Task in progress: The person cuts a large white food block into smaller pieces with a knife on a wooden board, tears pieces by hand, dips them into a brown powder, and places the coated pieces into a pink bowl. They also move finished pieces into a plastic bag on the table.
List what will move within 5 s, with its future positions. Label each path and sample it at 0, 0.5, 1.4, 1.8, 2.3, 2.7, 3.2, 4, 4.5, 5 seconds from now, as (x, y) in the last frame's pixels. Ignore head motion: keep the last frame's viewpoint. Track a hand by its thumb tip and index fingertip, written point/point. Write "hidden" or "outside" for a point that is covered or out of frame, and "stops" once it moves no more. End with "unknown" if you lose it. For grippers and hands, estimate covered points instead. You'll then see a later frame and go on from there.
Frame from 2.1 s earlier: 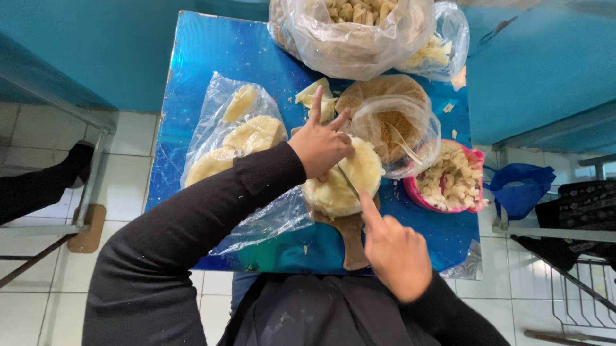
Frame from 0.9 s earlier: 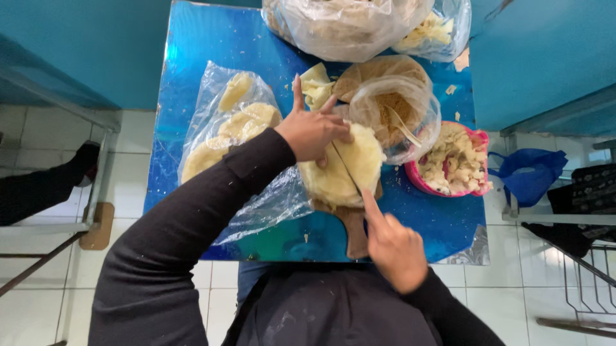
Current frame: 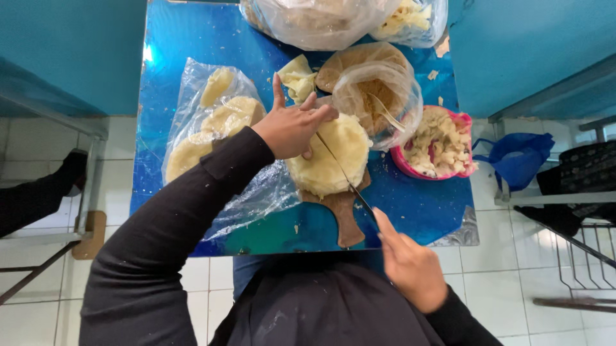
kitchen knife: (354, 189) (401, 197) (396, 179) (421, 199) (339, 151) (324, 151) (322, 150) (397, 178) stops
pale stack of pastry sheets: (329, 156) (327, 150) (328, 150) (325, 152) (323, 149) (324, 148) (323, 148) (324, 151) (342, 136) (342, 136)
left hand: (305, 155)/(331, 115) (289, 134)/(292, 105) (308, 146)/(296, 124) (310, 146)/(297, 122) (293, 138)/(290, 106) (295, 140)/(294, 120) (295, 139)/(294, 121) (299, 158)/(295, 140) (311, 201)/(328, 170) (356, 242)/(370, 215)
right hand: (382, 240)/(377, 208) (405, 222)/(418, 206) (404, 200)/(410, 187) (424, 219)/(429, 208) (354, 189)/(350, 161) (339, 186)/(332, 155) (333, 189)/(327, 155) (398, 208)/(408, 189) (389, 198)/(398, 176) (354, 249)/(363, 182)

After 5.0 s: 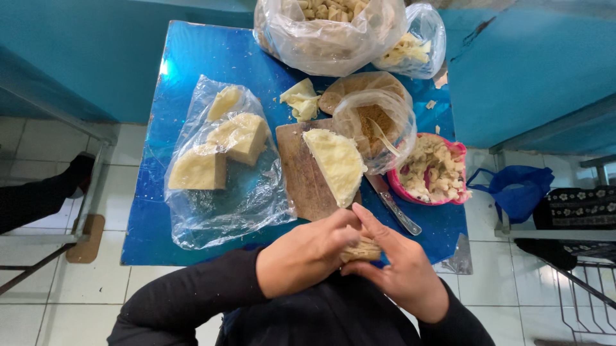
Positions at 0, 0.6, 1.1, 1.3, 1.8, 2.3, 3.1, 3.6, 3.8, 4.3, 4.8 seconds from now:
kitchen knife: (390, 202) hidden hidden hidden hidden hidden hidden hidden hidden (396, 201) (421, 227)
pale stack of pastry sheets: (337, 163) (337, 163) (345, 162) (343, 162) (345, 165) (349, 167) (337, 162) (316, 166) (318, 164) (318, 155) (325, 159)
left hand: (348, 265)/(362, 238) (344, 196)/(349, 145) (341, 141)/(339, 98) (339, 142)/(339, 100) (343, 156)/(316, 137) (350, 162)/(336, 144) (331, 162)/(324, 149) (302, 187)/(299, 184) (294, 186)/(284, 180) (348, 187)/(358, 141) (334, 211)/(322, 138)
right hand: (345, 271)/(357, 205) (401, 212)/(396, 189) (369, 184)/(369, 172) (366, 185)/(367, 172) (364, 193)/(362, 175) (370, 194)/(361, 179) (357, 174)/(342, 156) (334, 143)/(327, 130) (368, 164)/(370, 137) (401, 223)/(407, 207) (436, 255)/(436, 248)

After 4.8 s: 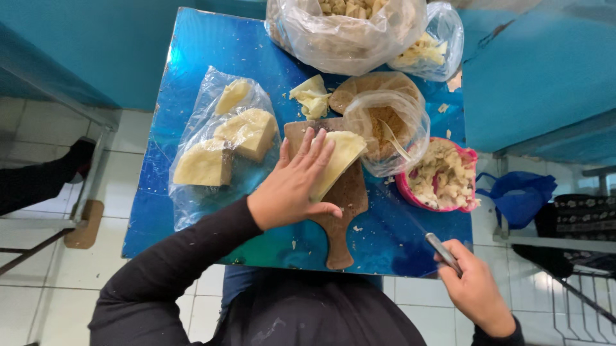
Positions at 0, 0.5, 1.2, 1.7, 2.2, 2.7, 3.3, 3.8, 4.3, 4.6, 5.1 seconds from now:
kitchen knife: (425, 234) (360, 181) (355, 179) (341, 168) (347, 180) (349, 186) (346, 186) (350, 193) (495, 170) (449, 106) (440, 115)
left hand: (338, 214)/(330, 139) (316, 190)/(340, 127) (310, 190)/(345, 159) (313, 185)/(346, 161) (308, 188)/(346, 160) (299, 180)/(339, 154) (304, 179)/(343, 150) (304, 180)/(344, 151) (307, 176)/(344, 140) (310, 171)/(345, 144) (324, 168)/(311, 144)
right hand: (438, 262)/(438, 255) (372, 202)/(373, 183) (364, 197)/(376, 197) (345, 178)/(361, 180) (352, 195)/(369, 198) (351, 201)/(368, 204) (350, 200)/(365, 202) (352, 208)/(369, 212) (512, 193)/(519, 206) (451, 116)/(457, 108) (437, 108)/(445, 92)

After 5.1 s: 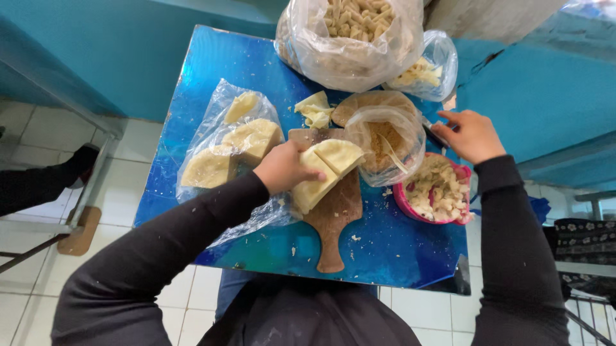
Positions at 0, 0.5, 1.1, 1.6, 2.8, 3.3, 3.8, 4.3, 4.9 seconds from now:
kitchen knife: (433, 134) (439, 133) (439, 133) (439, 133) (475, 125) (339, 194) (319, 181) (322, 197) (314, 211)
pale stack of pastry sheets: (325, 171) (334, 162) stops
cut wedge of pastry sheets: hidden (320, 194) (294, 183) (290, 189) (291, 190) (291, 190) (290, 193) (305, 237) (302, 265)
left hand: (323, 179)/(310, 156) (330, 193)/(315, 170) (305, 167)/(308, 164) (299, 173)/(304, 169) (299, 175)/(301, 170) (301, 173)/(300, 168) (302, 178)/(301, 169) (310, 226)/(319, 204) (235, 217)/(235, 199)
right hand: (431, 127)/(438, 113) (388, 164)/(387, 143) (325, 182)/(318, 147) (324, 179)/(314, 148) (480, 153)/(496, 166) (353, 222)/(360, 218) (329, 207)/(341, 205) (343, 248)/(335, 214) (321, 254)/(309, 231)

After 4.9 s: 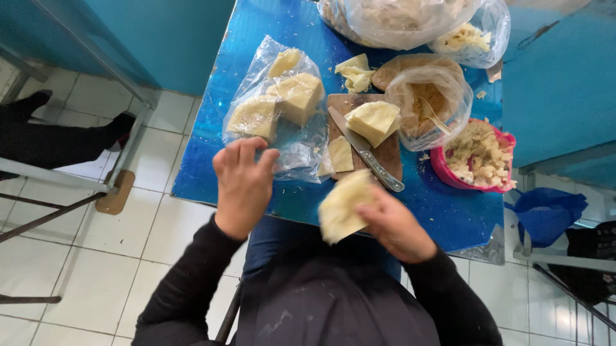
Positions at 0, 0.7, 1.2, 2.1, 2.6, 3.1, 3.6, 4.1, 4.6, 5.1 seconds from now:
pale stack of pastry sheets: (373, 122) (373, 122) (373, 122) (367, 123) (379, 102) (352, 179) (283, 174) (264, 159) (272, 168) (271, 160)
cut wedge of pastry sheets: (346, 206) (299, 123) (309, 134) stops
left hand: (276, 166)/(279, 147) (311, 166)/(319, 144) (305, 154)/(311, 135) (277, 179)/(268, 155) (274, 177)/(262, 157) (274, 156)/(272, 150) (271, 153)/(274, 143) (269, 181)/(277, 173) (275, 199)/(283, 192) (276, 191)/(280, 186)
right hand: (357, 208)/(344, 190) (307, 135)/(300, 127) (317, 145)/(306, 142) (380, 133)/(367, 113) (386, 124)/(378, 96) (378, 166)/(354, 152) (292, 161)/(284, 152) (274, 158)/(267, 152) (314, 181)/(316, 166) (323, 165)/(314, 155)

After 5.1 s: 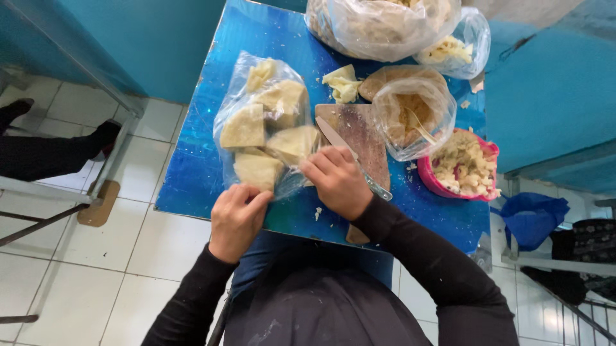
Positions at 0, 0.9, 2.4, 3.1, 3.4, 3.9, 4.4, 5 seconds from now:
kitchen knife: (352, 159) (351, 156) (376, 146) (492, 114) (456, 110) (463, 105) stops
pale stack of pastry sheets: (258, 170) hidden (229, 130) stops
cut wedge of pastry sheets: (294, 144) (281, 128) stops
clear plastic bag of pastry wedges: (267, 125) (272, 115) (262, 103) (261, 110) stops
wooden paddle cutting board: (353, 161) (353, 161) (353, 161) (337, 149) (345, 163) stops
crumpled pastry sheet scraps: (260, 75) (296, 61) (301, 95) (348, 210) (368, 224) (362, 143) (381, 145) (404, 148)
left hand: (263, 201)/(268, 196) (282, 81)/(289, 72) (298, 95)/(310, 92) (332, 218)/(340, 207) (356, 232)/(365, 219) (349, 147)/(363, 140) (349, 139)/(359, 129) (351, 144)/(370, 144)
right hand: (311, 175)/(301, 165) (356, 174)/(366, 163) (364, 191)/(374, 171) (493, 139)/(510, 131) (455, 123)/(465, 111) (376, 156)/(377, 134) (399, 135)/(403, 132) (423, 141)/(416, 133)

